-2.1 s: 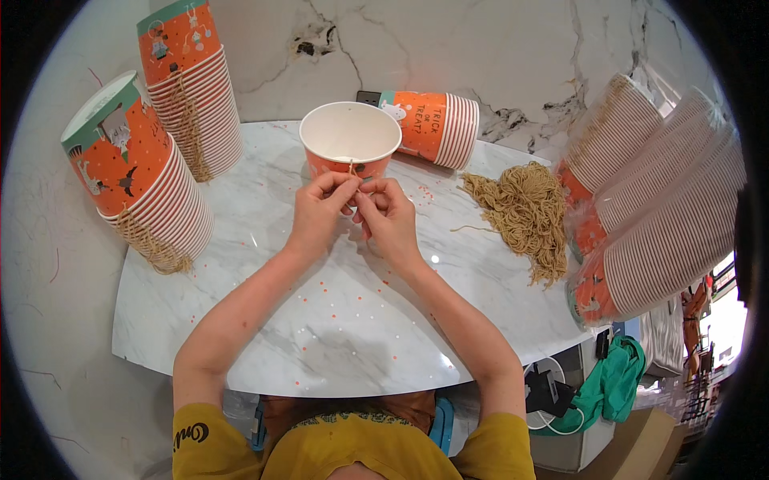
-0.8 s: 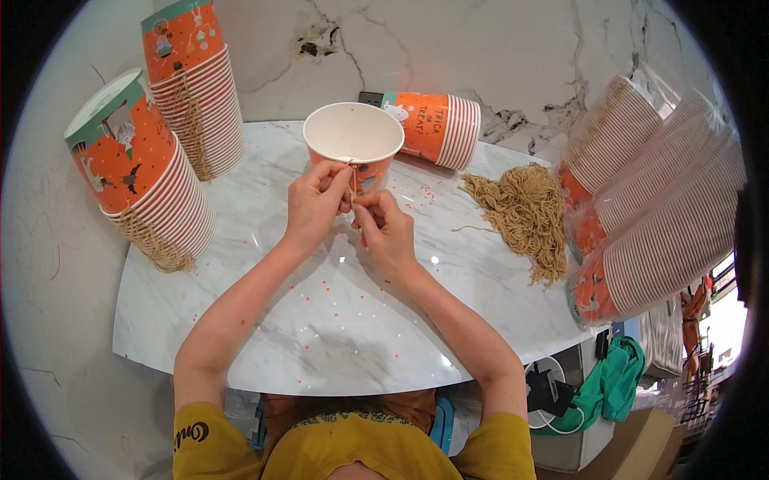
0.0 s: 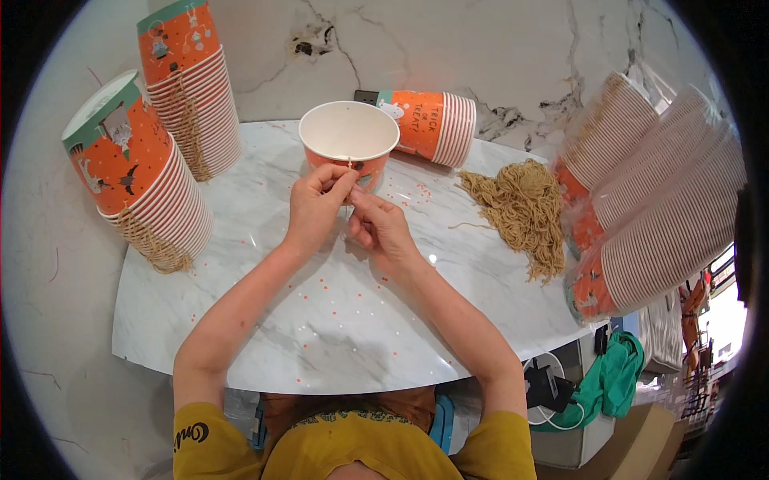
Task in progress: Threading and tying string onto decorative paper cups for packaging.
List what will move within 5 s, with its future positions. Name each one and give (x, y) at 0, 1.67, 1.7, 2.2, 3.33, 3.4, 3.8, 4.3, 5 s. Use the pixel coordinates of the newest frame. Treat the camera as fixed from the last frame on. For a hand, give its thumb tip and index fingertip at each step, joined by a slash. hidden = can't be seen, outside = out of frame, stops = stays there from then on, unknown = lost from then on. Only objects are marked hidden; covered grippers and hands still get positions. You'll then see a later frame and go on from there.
orange Halloween paper cup: (348, 142) (348, 142) (348, 142) (348, 142) (348, 142) (348, 142) (348, 142) (352, 149) (367, 159)
piece of tan twine: (352, 182) (339, 194) (339, 195) (345, 196) (346, 199) (347, 200) (340, 203) (324, 229) (306, 238)
left hand: (352, 174)/(357, 178) (340, 168)/(343, 177) (340, 169)/(343, 178) (336, 190)/(329, 198) (345, 201)/(339, 202) (345, 203)/(340, 205) (343, 208)/(335, 213) (345, 191)/(338, 197) (332, 181)/(332, 188)
right hand: (357, 190)/(347, 201) (344, 210)/(342, 221) (344, 211)/(342, 222) (347, 215)/(348, 221) (337, 223)/(340, 216) (337, 224)/(334, 222) (333, 228)/(325, 234) (314, 266)/(318, 267) (297, 297)/(302, 295)

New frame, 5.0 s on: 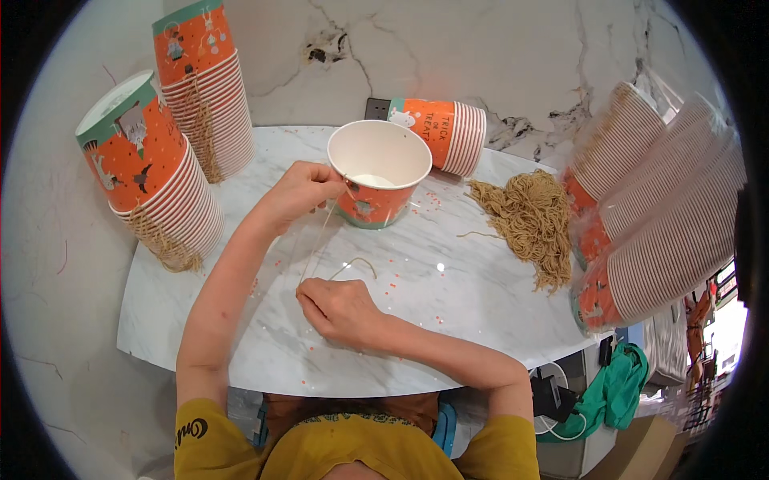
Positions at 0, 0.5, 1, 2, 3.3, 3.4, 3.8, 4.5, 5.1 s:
orange Halloween paper cup: (379, 167) (378, 167) (382, 166) (367, 172) stops
piece of tan twine: (316, 242) (314, 245) (387, 192) (394, 166) (421, 161) (420, 164) (413, 168) (412, 167) (396, 164)
left hand: (344, 188)/(343, 194) (339, 182)/(339, 192) (373, 216)/(386, 213) (379, 193)/(376, 177) (389, 216)/(381, 225) (382, 208)/(376, 215) (401, 221)/(400, 222) (347, 206)/(338, 212) (369, 198)/(365, 204)
right hand: (306, 301)/(310, 298) (305, 308)/(306, 306) (403, 180)/(402, 181) (416, 175)/(418, 177) (435, 166)/(428, 150) (433, 167)/(425, 151) (424, 167)/(415, 153) (426, 178)/(421, 168) (382, 206)/(380, 193)

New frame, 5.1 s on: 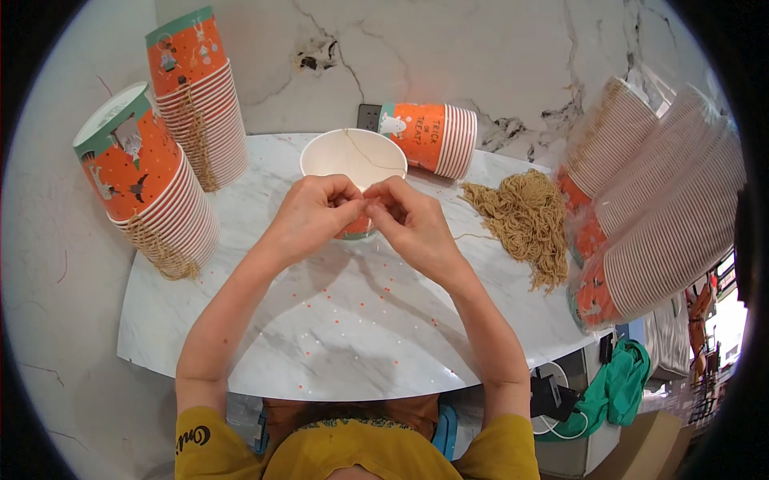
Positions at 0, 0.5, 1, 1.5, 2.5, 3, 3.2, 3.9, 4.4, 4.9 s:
orange Halloween paper cup: (354, 174) (354, 174) (353, 176) (351, 177) (338, 180) (338, 181) (340, 181) (335, 172) (357, 166) (359, 164)
piece of tan twine: (387, 169) (382, 169) (385, 169) (385, 168) (370, 164) (368, 165) (368, 168) (373, 173) (381, 172) (379, 159)
left hand: (361, 203)/(357, 210) (350, 210)/(346, 218) (337, 193)/(335, 185) (340, 203)/(341, 196) (349, 194)/(353, 195) (346, 192)/(344, 196) (329, 184)/(325, 186) (342, 215)/(344, 218) (364, 192)/(364, 200) (361, 194)/(360, 199)
right hand: (374, 211)/(372, 198) (361, 220)/(365, 215) (374, 223)/(379, 220) (373, 219)/(377, 219) (361, 209)/(363, 218) (363, 215)/(365, 218) (367, 222)/(372, 215) (362, 215)/(367, 216) (367, 215)/(372, 210) (378, 205)/(384, 202)

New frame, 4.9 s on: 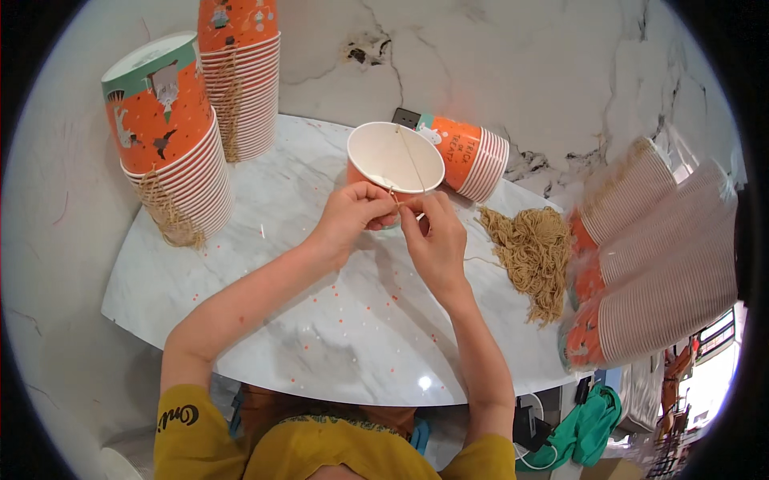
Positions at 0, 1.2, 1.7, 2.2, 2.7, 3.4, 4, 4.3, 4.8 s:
orange Halloween paper cup: (394, 168) (383, 158) (386, 157) (390, 150) (377, 153) (384, 156) stops
piece of tan twine: (415, 168) (394, 160) (399, 154) (383, 171) (371, 158) (377, 157) (364, 159) (394, 133) (389, 134)
left hand: (390, 198)/(388, 202) (381, 198)/(378, 195) (367, 184)/(366, 184) (367, 182)/(365, 183) (357, 166)/(355, 169) (356, 169)/(354, 173) (351, 170)/(350, 166) (350, 171)/(351, 163) (350, 173)/(349, 169)
right hand: (405, 213)/(410, 211) (388, 195)/(394, 194) (380, 184)/(388, 182) (380, 184)/(388, 183) (370, 172)/(378, 167) (363, 180)/(373, 177) (364, 167)/(373, 163) (363, 177)/(368, 164) (365, 178)/(370, 165)

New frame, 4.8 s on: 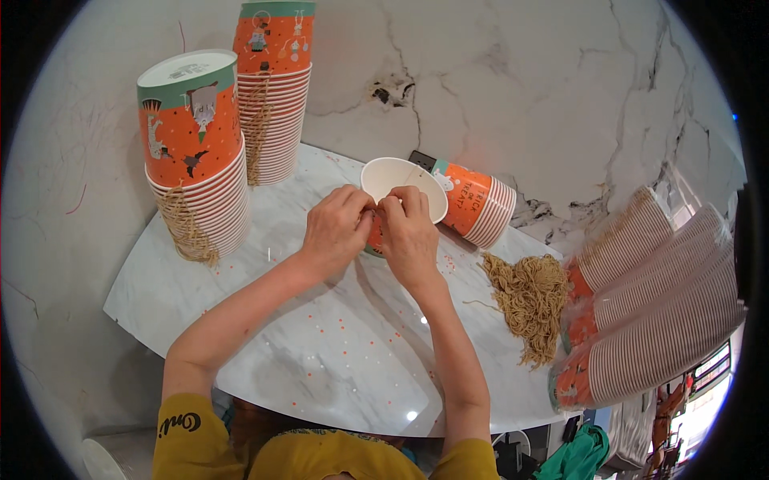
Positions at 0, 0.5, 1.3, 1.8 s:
piece of tan twine: (407, 180) (393, 203) (398, 205) (402, 208)
left hand: (367, 214)/(366, 210) (376, 218)/(376, 220) (381, 226)/(384, 224) (380, 224)/(383, 222)
right hand: (380, 220)/(387, 208) (393, 220)/(400, 216) (388, 230)/(395, 225) (396, 233)/(400, 230)

